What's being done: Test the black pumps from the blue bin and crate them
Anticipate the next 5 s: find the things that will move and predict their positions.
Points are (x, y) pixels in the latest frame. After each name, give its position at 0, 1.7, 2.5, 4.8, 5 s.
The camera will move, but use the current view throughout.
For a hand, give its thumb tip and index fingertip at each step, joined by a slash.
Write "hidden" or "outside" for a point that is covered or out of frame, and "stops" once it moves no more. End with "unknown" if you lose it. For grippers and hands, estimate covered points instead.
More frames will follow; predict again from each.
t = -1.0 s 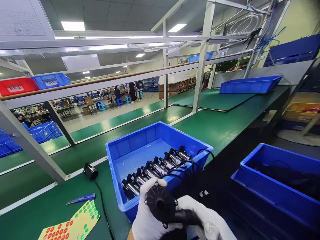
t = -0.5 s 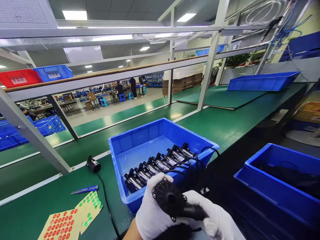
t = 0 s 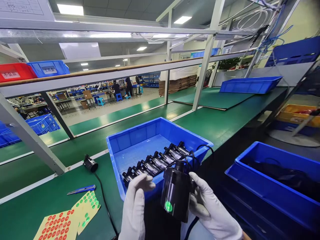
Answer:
black pump with cable: hidden (88, 83) (71, 153) stops
black pump with cable: (140, 175) (140, 175) (140, 175) (165, 201) (165, 199)
left hand: (141, 188)/(147, 177) (94, 142)/(100, 153) (93, 136)/(91, 136) (158, 189)/(151, 172) (155, 186)/(151, 171)

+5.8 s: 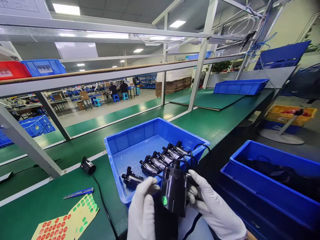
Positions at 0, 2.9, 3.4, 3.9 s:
black pump with cable: (175, 189) (107, 133) stops
right hand: (188, 170)/(186, 191) (115, 129)/(115, 127) (152, 143)/(153, 140) (131, 174)/(128, 170)

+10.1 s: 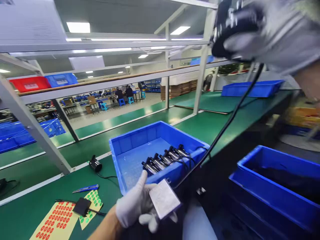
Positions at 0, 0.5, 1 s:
black pump with cable: (236, 28) (117, 121) (116, 131)
right hand: (222, 56)/(206, 67) (114, 123)/(115, 122) (121, 136)/(124, 137)

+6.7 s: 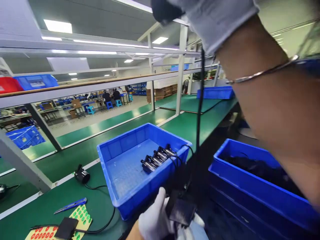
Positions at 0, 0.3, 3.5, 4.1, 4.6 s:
black pump with cable: (166, 9) (136, 91) (75, 151) stops
black pump with cable: (149, 166) (149, 166) (157, 189) (165, 192) (171, 190)
left hand: (161, 186)/(193, 215) (98, 142)/(99, 150) (173, 211)/(154, 177) (183, 215)/(163, 178) (144, 185)/(152, 181)

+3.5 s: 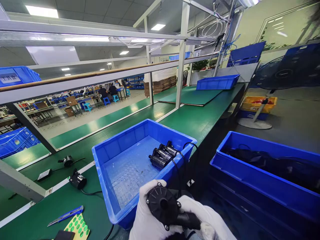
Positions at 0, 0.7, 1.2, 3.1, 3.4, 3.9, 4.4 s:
black pump with cable: (162, 204) (171, 205) (177, 202) (116, 113) (107, 130) (105, 135) (105, 135)
left hand: (183, 232)/(157, 184) (194, 234)/(167, 186) (145, 201)/(155, 192) (96, 136)/(95, 136) (94, 141)/(92, 141) (87, 145)/(92, 146) (136, 161)/(135, 155)

